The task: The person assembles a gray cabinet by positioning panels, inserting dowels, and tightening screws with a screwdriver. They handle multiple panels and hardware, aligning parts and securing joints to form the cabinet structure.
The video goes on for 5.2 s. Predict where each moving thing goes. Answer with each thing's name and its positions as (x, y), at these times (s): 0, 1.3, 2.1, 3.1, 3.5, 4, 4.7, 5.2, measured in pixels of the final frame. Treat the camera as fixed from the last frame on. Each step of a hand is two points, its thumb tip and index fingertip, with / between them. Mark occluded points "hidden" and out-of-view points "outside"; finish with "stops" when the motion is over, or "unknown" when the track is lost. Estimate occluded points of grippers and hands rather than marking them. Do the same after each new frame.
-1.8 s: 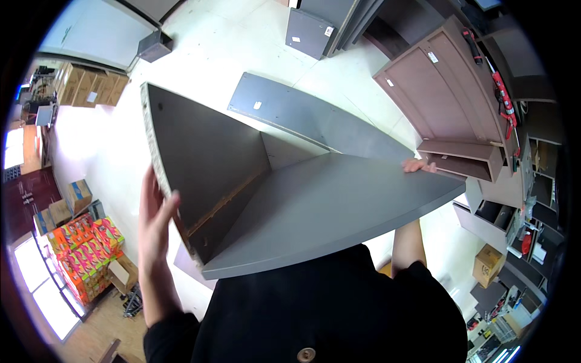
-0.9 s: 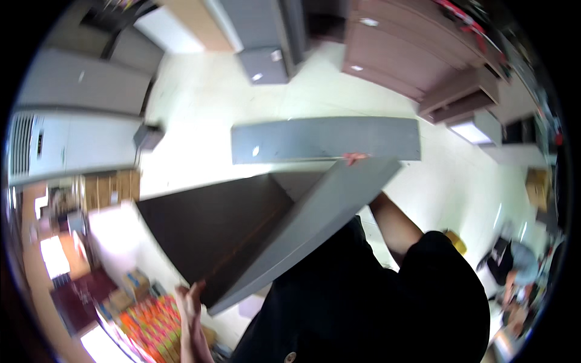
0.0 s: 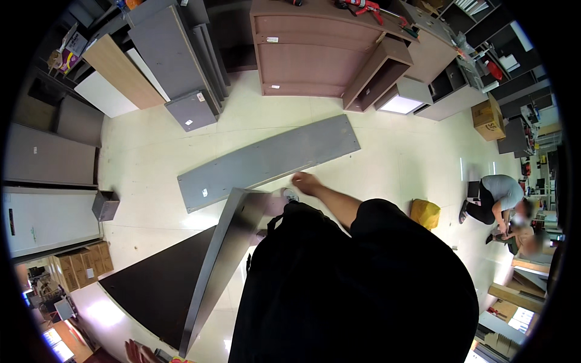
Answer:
long gray panel: (272, 159) (272, 159) (301, 160) (305, 154) (296, 147) (288, 143) (243, 137) (221, 120)
left hand: (143, 346)/(128, 342) (347, 201)/(329, 206) (344, 190)/(332, 185) (334, 157)/(334, 161) (332, 142)/(332, 148) (277, 147)/(275, 157) (231, 136)/(233, 140) (244, 138)/(245, 140)
right hand: (292, 181)/(293, 181) (377, 157)/(378, 161) (368, 162)/(370, 166) (374, 149)/(378, 149) (349, 142)/(345, 138) (352, 139)/(345, 135) (315, 130)/(310, 127) (268, 111)/(268, 109)

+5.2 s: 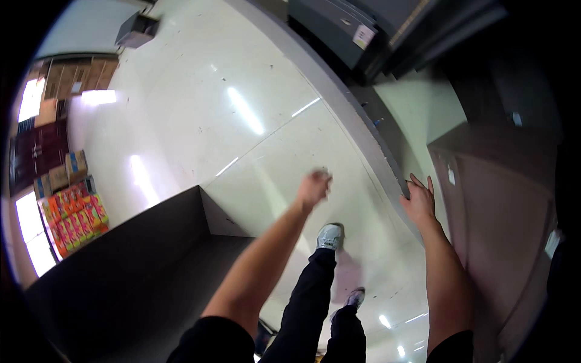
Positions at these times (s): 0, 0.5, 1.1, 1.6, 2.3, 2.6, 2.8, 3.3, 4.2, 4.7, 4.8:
long gray panel: (340, 100) (356, 98) (336, 73) stops
left hand: (328, 177)/(328, 174) (304, 284)/(303, 283) (429, 304)/(427, 289) (411, 330)/(439, 321) (266, 326)/(264, 314) (290, 340)/(293, 328) (312, 353)/(314, 330) outside/(304, 354) (269, 356)/(267, 343) (238, 304)/(238, 294) (227, 293)/(230, 285)
right hand: (403, 196)/(407, 188) (415, 177)/(418, 159) (429, 285)/(418, 282) outside/(405, 354) unknown

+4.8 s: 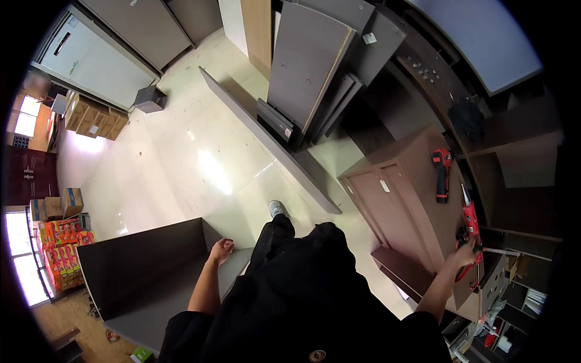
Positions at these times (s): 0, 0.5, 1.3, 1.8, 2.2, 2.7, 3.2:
gray partly assembled cabinet: (153, 280) (153, 280) (153, 280) (153, 280) (153, 280) (153, 280) (158, 293)
green and orange screwdriver: (478, 248) (443, 122) (440, 92) (209, 94) (173, 111) (153, 123) (70, 238)
left hand: (232, 244)/(232, 243) (207, 225)/(208, 225) (203, 218)/(205, 225) (206, 105)/(232, 97) (158, 242)/(160, 240) (145, 318)/(139, 319) (174, 348)/(182, 361)
right hand: (474, 235)/(475, 236) (427, 123)/(431, 119) (433, 95)/(440, 99) (230, 115)/(215, 113) (285, 116)/(289, 119) (156, 129)/(159, 128) (76, 244)/(73, 247)

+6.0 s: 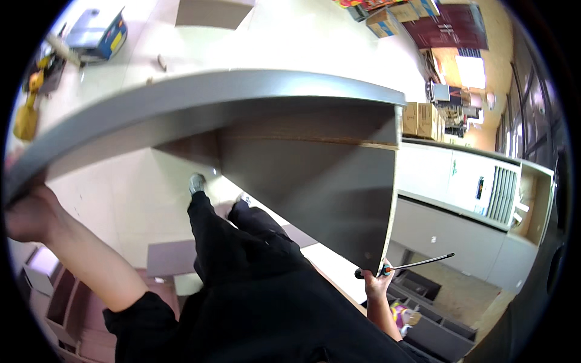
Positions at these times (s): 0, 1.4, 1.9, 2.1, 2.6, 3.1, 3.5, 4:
gray partly assembled cabinet: (263, 145) (301, 179) (393, 112) (381, 80) (266, 56) (233, 108) (266, 109) (253, 96)
green and orange screwdriver: (387, 270) (334, 204) (342, 148) (341, 122) (291, 56) (269, 54) (329, 59) (322, 42)
right hand: (362, 272)/(364, 261) (330, 202)/(329, 206) (340, 150)/(341, 151) (337, 125)/(338, 128) (291, 60)/(291, 60) (282, 52)/(266, 52) (334, 49)/(323, 54) (328, 32)/(316, 38)

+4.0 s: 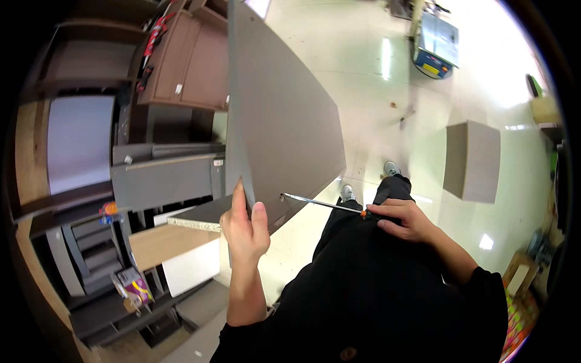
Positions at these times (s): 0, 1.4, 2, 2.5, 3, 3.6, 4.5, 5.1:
gray partly assembled cabinet: (277, 123) (283, 122) (284, 120) (279, 118) (278, 125) (274, 134) (306, 150) (311, 153)
green and orange screwdriver: (367, 214) (370, 185) (375, 185) (368, 198) (401, 202) (445, 176) (364, 177) (365, 178)
left hand: (259, 202)/(245, 176) (255, 185)/(252, 188) (254, 183)/(252, 193) (251, 185)/(248, 191) (234, 187)/(227, 177) (231, 206)/(229, 203) (332, 207)/(326, 207) (336, 204)/(331, 204)
right hand: (382, 225)/(368, 207) (389, 186)/(369, 173) (407, 196)/(392, 179) (393, 207)/(387, 191) (420, 218)/(420, 198) (459, 185)/(454, 176) (371, 184)/(365, 180) (375, 182)/(367, 178)

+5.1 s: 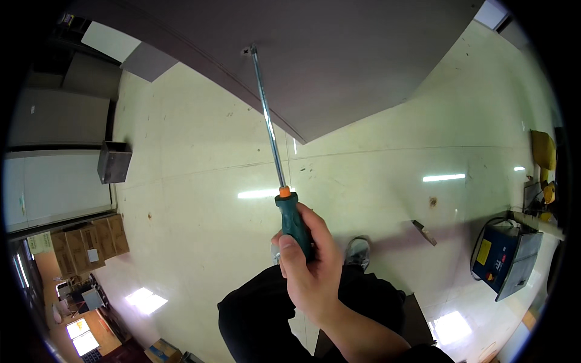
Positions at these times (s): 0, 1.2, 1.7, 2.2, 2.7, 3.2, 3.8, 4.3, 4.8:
gray partly assembled cabinet: (309, 54) (291, 34) (264, 26) (246, 18) (256, 72) stops
green and orange screwdriver: (287, 201) (337, 181) (313, 178) (342, 181) (402, 206) (465, 272) (464, 208) (376, 227) (344, 191)
small round metal cam lock: (248, 52) (245, 53) (237, 52) (229, 54) (228, 60) hidden hidden (282, 191) (269, 185)
left hand: (143, 136)/(147, 122) (143, 134)/(152, 125) (103, 129)/(119, 123) (51, 110)/(70, 104) unknown
right hand: (281, 240)/(289, 209) (380, 207)/(309, 190) (318, 231)/(335, 192) (328, 244)/(364, 211) (416, 257)/(425, 226) (486, 265)/(470, 230) (486, 243)/(472, 223) (381, 249)/(378, 235) (347, 206)/(348, 201)

